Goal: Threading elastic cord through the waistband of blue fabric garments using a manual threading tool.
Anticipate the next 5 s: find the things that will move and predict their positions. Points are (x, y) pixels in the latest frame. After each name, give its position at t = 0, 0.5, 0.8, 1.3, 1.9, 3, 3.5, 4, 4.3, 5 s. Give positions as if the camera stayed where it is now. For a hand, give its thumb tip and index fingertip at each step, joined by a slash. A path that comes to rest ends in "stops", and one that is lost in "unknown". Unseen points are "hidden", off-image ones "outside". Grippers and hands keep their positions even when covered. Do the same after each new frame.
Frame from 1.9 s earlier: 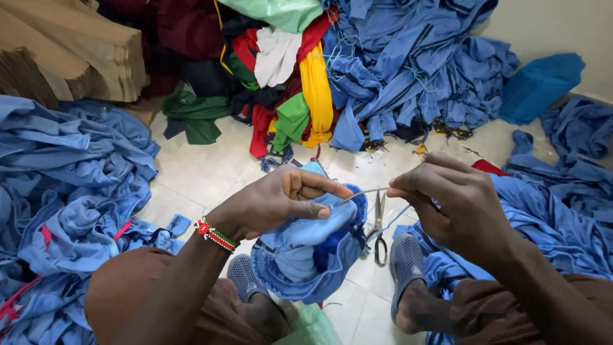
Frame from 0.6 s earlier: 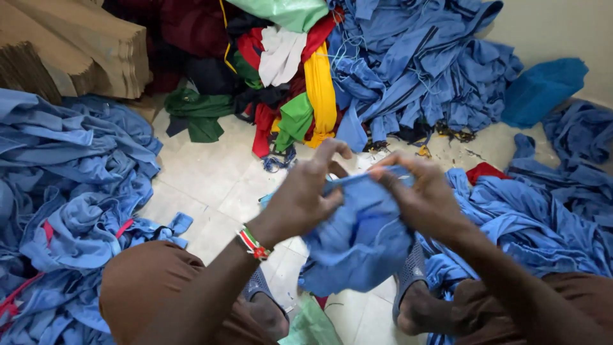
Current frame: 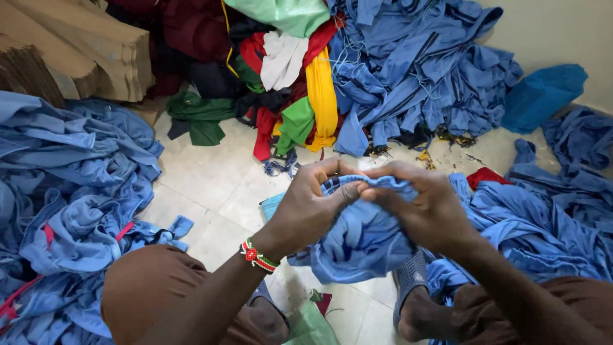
blue trousers with dark stripes: (362, 233) (365, 247) (357, 211) (361, 236) (369, 245) (384, 219) (375, 231) (375, 241) (372, 231) (349, 237)
left hand: (364, 189)/(368, 180) (384, 197)/(370, 212) (342, 168)/(341, 182) (364, 186)/(363, 180) (365, 203)/(371, 201) (366, 193)/(366, 189) (364, 193)/(368, 198) (390, 195)/(378, 216) (375, 188)/(354, 209) (357, 187)/(362, 196)
right hand: (371, 195)/(369, 184) (417, 165)/(380, 202) (417, 157)/(409, 156) (363, 185)/(373, 162) (366, 187)/(375, 145) (416, 151)/(414, 157) (394, 183)/(395, 175) (424, 150)/(373, 191) (423, 176)/(414, 200) (351, 200)/(352, 175)

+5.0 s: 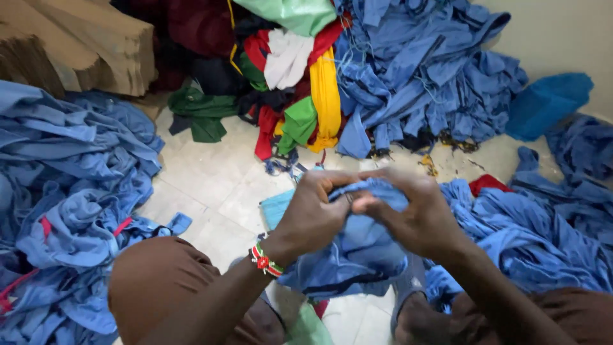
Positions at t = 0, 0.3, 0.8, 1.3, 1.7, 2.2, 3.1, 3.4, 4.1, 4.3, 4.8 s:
blue trousers with dark stripes: (354, 244) (366, 221) (370, 240) (384, 240) (371, 252) (393, 255) (396, 213) (369, 253) (381, 227) (375, 224) (364, 234)
left hand: (364, 195)/(368, 204) (322, 206)/(353, 185) (338, 214)/(364, 179) (374, 207)/(378, 215) (375, 211)/(377, 210) (395, 212)/(389, 238) (399, 240)/(366, 273) (381, 204)/(385, 209) (337, 208)/(357, 175) (351, 197)/(365, 183) (329, 203)/(350, 178)
right hand: (358, 208)/(359, 182) (413, 182)/(419, 188) (386, 198)/(389, 185) (412, 184)/(412, 190) (395, 194)/(404, 197) (439, 181)/(408, 214) (423, 183)/(425, 176) (382, 221)/(379, 198) (405, 187)/(410, 181) (405, 175)/(418, 180) (401, 184)/(403, 179)

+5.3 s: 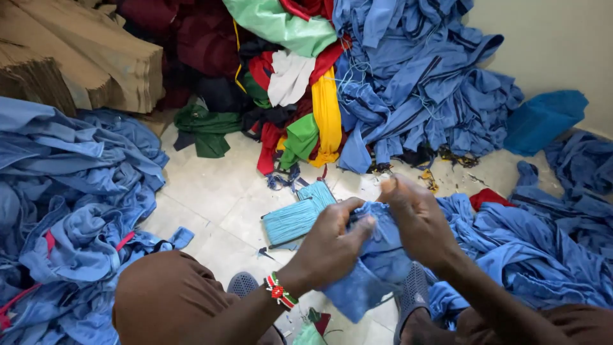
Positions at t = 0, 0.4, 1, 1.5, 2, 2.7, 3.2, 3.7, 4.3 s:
blue trousers with dark stripes: (375, 259) (375, 256) (382, 231) (362, 245) (367, 245) (372, 249) (369, 265) stops
light blue cord: hidden hidden hidden (362, 248) (364, 261) (356, 247) (353, 262) (355, 236) hidden
left hand: (376, 219)/(378, 224) (373, 213)/(376, 229) (378, 206)/(364, 257) (357, 198)/(358, 190) (335, 208)/(350, 180) (344, 215)/(362, 180) (373, 216)/(375, 224) (375, 190)/(376, 206) (366, 199)/(367, 199)
right hand: (393, 188)/(384, 212) (412, 196)/(411, 215) (428, 188)/(418, 180) (378, 198)/(383, 205) (377, 204)/(379, 194) (394, 199)/(396, 189) (386, 206)/(389, 208) (402, 193)/(412, 200) (388, 205)/(394, 219)

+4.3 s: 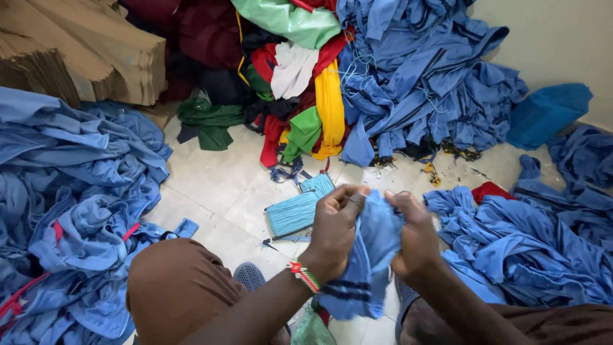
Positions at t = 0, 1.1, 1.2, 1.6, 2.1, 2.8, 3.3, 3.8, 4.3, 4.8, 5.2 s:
blue trousers with dark stripes: (366, 257) (345, 239) (352, 237) (368, 252) (357, 269) (360, 264) (347, 268) (354, 269) (334, 272) (326, 254) (352, 238)
thin metal threading tool: hidden hidden hidden hidden (384, 205) (425, 193) (379, 198) (422, 185) (420, 197) (403, 188) (381, 176)
light blue cord: hidden hidden hidden hidden hidden (402, 210) (361, 213) (403, 204) (397, 218) (296, 155) (352, 188)
left hand: (365, 192)/(366, 192) (368, 206)/(362, 189) (361, 214)/(357, 199) (370, 249)/(369, 221) (383, 245)/(374, 240) (383, 236)/(358, 257) (378, 233)/(346, 255) (376, 243)/(352, 257) (363, 251)/(344, 266) (348, 234)/(355, 225) (346, 190)/(348, 187)
right hand: (387, 198)/(393, 212) (387, 170)/(367, 168) (392, 173)/(371, 174) (404, 184)/(395, 187) (413, 170)/(400, 186) (434, 168)/(426, 177) (388, 190)/(373, 183) (418, 174)/(415, 182) (446, 175)/(430, 178) (347, 197)/(353, 203) (379, 209)/(385, 202)

